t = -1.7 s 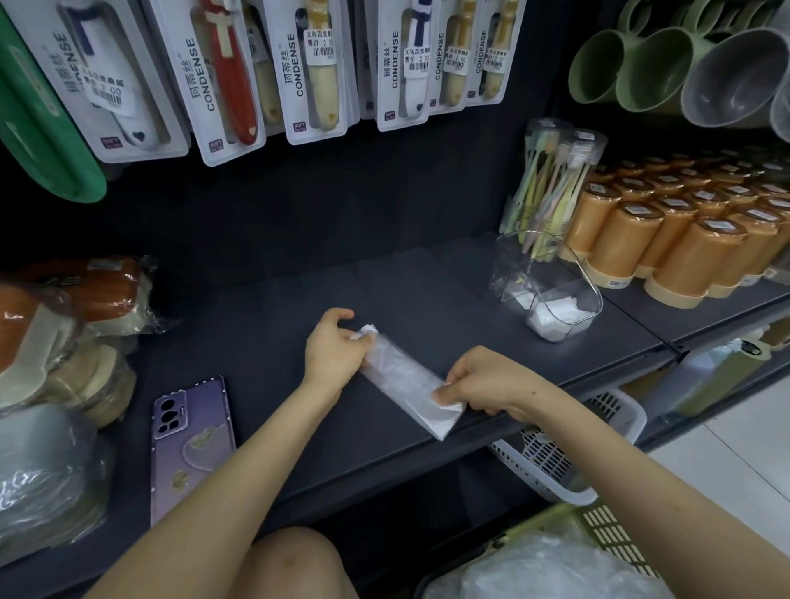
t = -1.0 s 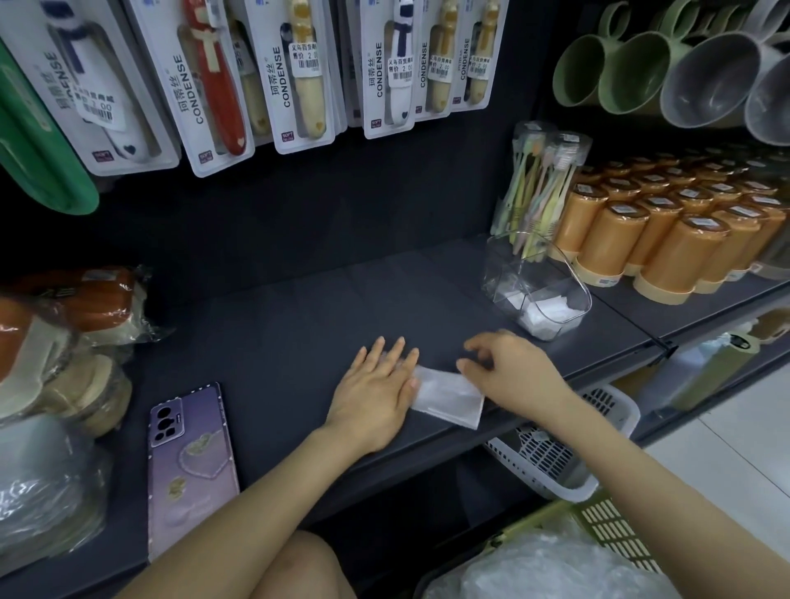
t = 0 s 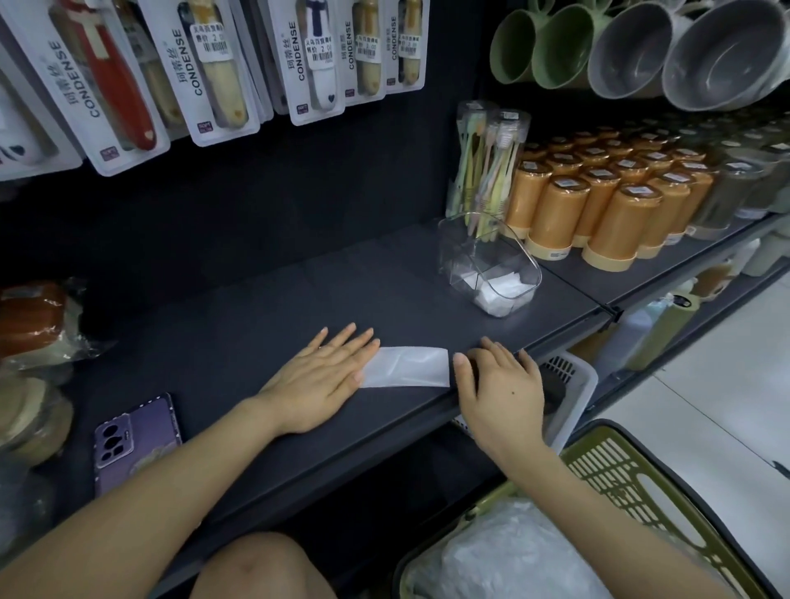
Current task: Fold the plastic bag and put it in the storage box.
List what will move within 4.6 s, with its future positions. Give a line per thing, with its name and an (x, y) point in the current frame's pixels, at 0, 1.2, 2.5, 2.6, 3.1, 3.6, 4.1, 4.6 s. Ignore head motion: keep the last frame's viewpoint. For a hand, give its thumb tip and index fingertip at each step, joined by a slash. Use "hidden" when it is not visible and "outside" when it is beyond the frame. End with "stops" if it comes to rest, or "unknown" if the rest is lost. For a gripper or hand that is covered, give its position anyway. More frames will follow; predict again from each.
folded translucent plastic bag: (393, 367) (411, 353) (491, 324) (501, 307) (500, 281) (493, 310) (492, 339) (491, 345)
clear plastic storage box: (489, 266) (489, 266) (489, 266) (489, 266) (490, 262) (476, 274) (476, 299) (475, 301)
left hand: (361, 367)/(378, 332) (401, 356)/(406, 344) (472, 325)/(482, 314) (480, 309)/(487, 289) (474, 253)/(464, 233) (472, 296)/(438, 238) (475, 326)/(422, 259) (471, 327)/(422, 256)
right hand: (454, 353)/(464, 362) (422, 354)/(412, 341) (509, 311)/(510, 308) (525, 286)/(525, 294) (519, 268)/(525, 276) (518, 299)/(522, 289) (529, 316)/(520, 319) (479, 356)/(507, 335)

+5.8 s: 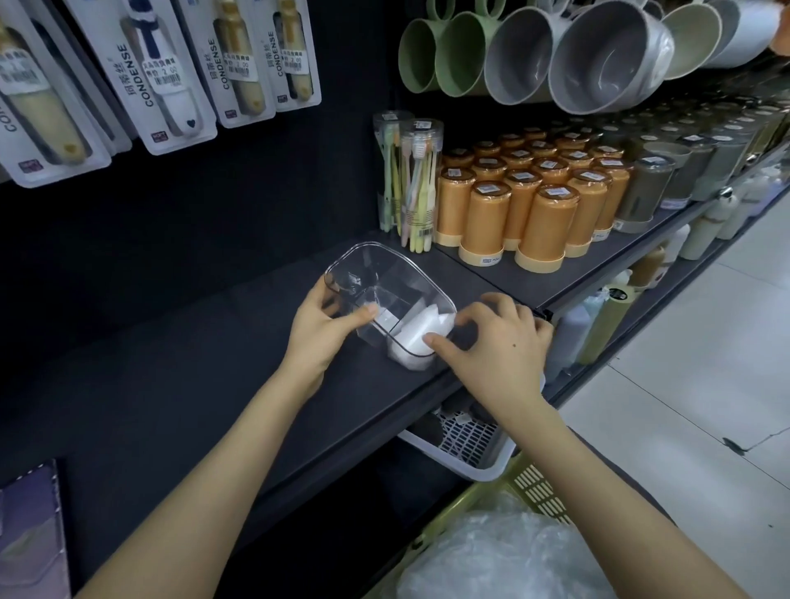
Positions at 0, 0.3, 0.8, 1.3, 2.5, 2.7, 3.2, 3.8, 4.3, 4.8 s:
folded translucent plastic bag: (422, 330) (434, 311) stops
clear plastic storage box: (391, 304) (405, 292) (409, 284) stops
translucent plastic bag with handles: hidden hidden hidden outside (385, 543) (335, 516) (266, 504) outside (243, 514) (223, 493)
left hand: (378, 309)/(359, 279) (390, 286)/(378, 268) (371, 429)/(346, 388) (377, 449)/(350, 397) (314, 447)/(305, 427) (235, 417)/(241, 393) (126, 415)/(139, 391) (297, 429)/(298, 392) (168, 358)/(131, 452) (14, 355)/(54, 428)
right hand: (429, 332)/(459, 321) (503, 419)/(522, 412) (480, 598)/(513, 539) outside (423, 360)/(401, 391) (362, 514)/(365, 427) (325, 480)/(359, 518) (292, 440)/(295, 453) (293, 510)/(332, 481) (377, 392)/(372, 413)

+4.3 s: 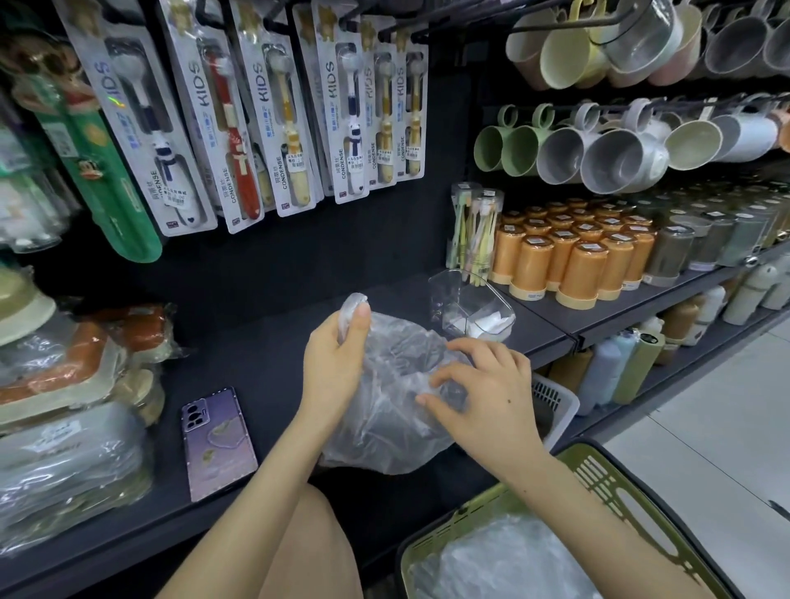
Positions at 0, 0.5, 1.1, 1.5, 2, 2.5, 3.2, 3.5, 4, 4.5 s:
translucent plastic bag with handles: (390, 390) (373, 385) (376, 369) (359, 358) (356, 362) (343, 360) (346, 356) (350, 355) (360, 359) (361, 354)
left hand: (367, 301)/(345, 344) (278, 298)/(280, 343) (340, 292)/(333, 303) (313, 291)/(314, 291) (283, 291)/(297, 289) (260, 299)/(280, 296) (299, 293)/(302, 309) (283, 298)/(283, 318) (302, 345)/(290, 351) (287, 374)/(293, 364)
right hand: (417, 392)/(432, 392) (465, 338)/(464, 345) (461, 335)/(456, 331) (410, 420)/(416, 392) (480, 364)/(484, 385) (459, 330)/(461, 345) (430, 310)/(445, 323) (425, 301)/(441, 315) (390, 368)/(396, 353) (410, 361)/(417, 373)

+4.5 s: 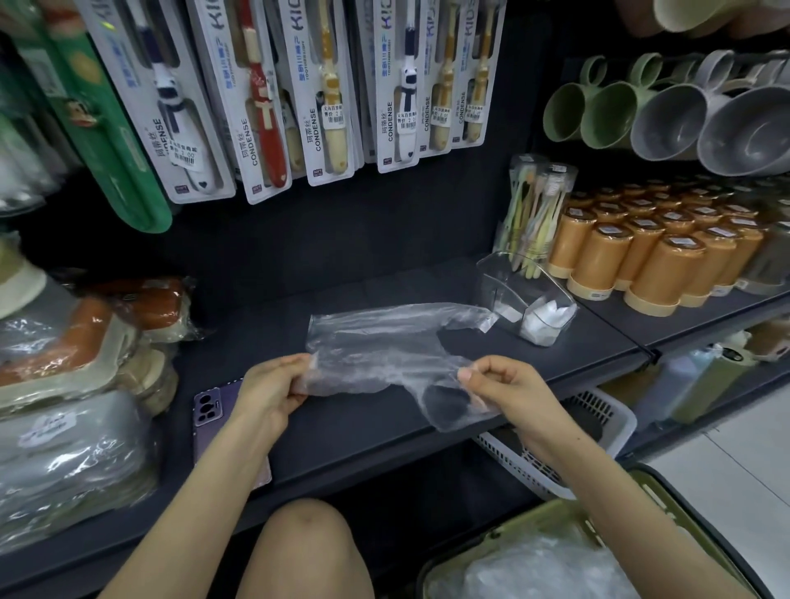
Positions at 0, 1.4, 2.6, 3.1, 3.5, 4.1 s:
translucent plastic bag with handles: (395, 356) (399, 371) (419, 373) (430, 374) (431, 372) (453, 379)
left hand: (309, 369)/(316, 358) (294, 380)/(303, 394) (312, 373)/(316, 376) (334, 371)/(330, 376) (333, 376)/(330, 377) (365, 379)/(359, 392)
right hand: (455, 372)/(463, 388) (484, 421)/(492, 414) (516, 444)/(519, 439) (522, 416)/(541, 431) (536, 413)/(551, 419) (539, 432)/(541, 407)

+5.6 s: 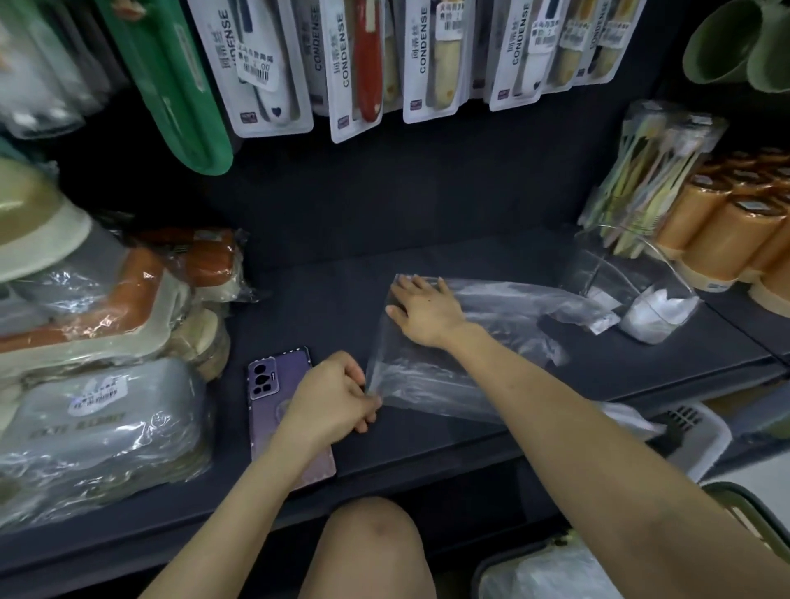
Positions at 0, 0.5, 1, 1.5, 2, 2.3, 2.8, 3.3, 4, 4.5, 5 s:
translucent plastic bag with handles: (475, 346) (469, 344) (471, 349) (455, 355) (453, 364) (447, 353) (451, 351) (479, 396) (459, 374) (469, 378) (494, 367)
left hand: (378, 395)/(362, 386) (382, 372)/(394, 335) (396, 369)/(404, 331) (393, 323)/(372, 324) (401, 307)/(378, 279) (415, 326)/(397, 283) (418, 358)/(405, 322) (373, 363)/(394, 369) (366, 353)/(362, 347) (433, 379)/(424, 381) (464, 345)/(449, 310)
right hand: (389, 303)/(393, 281) (420, 375)/(416, 351) (511, 387)/(495, 329) (477, 314)/(463, 302) (487, 293)/(485, 274) (437, 348)/(440, 327) (485, 415)/(486, 408) (511, 392)/(524, 419) (456, 347)/(467, 354) (475, 353)/(486, 359) (495, 343)/(502, 344)

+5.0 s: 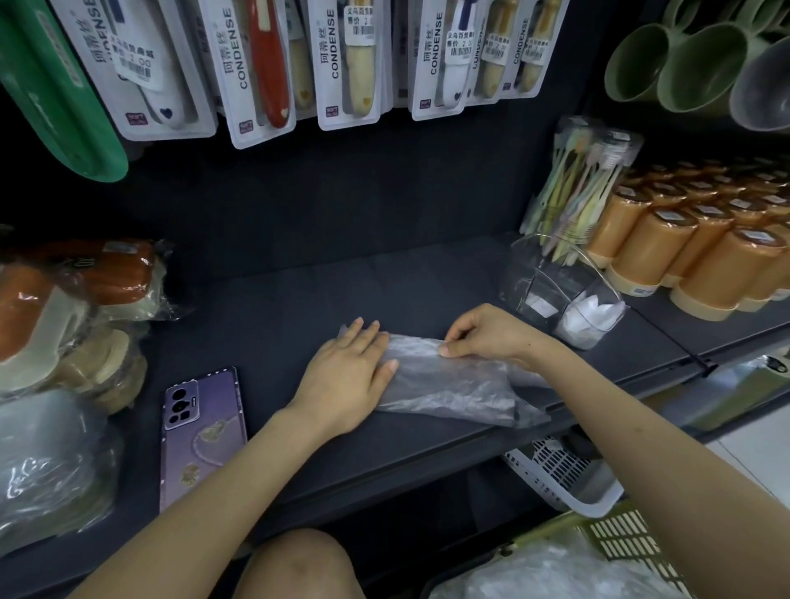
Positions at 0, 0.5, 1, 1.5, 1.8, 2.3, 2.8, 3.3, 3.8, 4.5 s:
translucent plastic bag with handles: (434, 379) (432, 371) (445, 372) (458, 372) (458, 367) (454, 351) (450, 350) (457, 350) (462, 354) (469, 355)
left hand: (399, 359)/(390, 322) (397, 368)/(379, 318) (413, 370)/(387, 320) (413, 372)/(389, 322) (415, 367)/(392, 317) (372, 332)/(357, 357) (353, 309)/(342, 300) (421, 348)/(403, 311) (425, 351)/(405, 311) (427, 351)/(406, 312)
right hand: (436, 354)/(443, 355) (446, 319)/(457, 309) (474, 369)/(462, 333) (498, 379)/(496, 347) (480, 389)/(482, 396) (470, 320)/(475, 340) (469, 334)/(488, 352) (471, 332)/(484, 349) (486, 348)/(479, 319) (519, 335)/(516, 318)

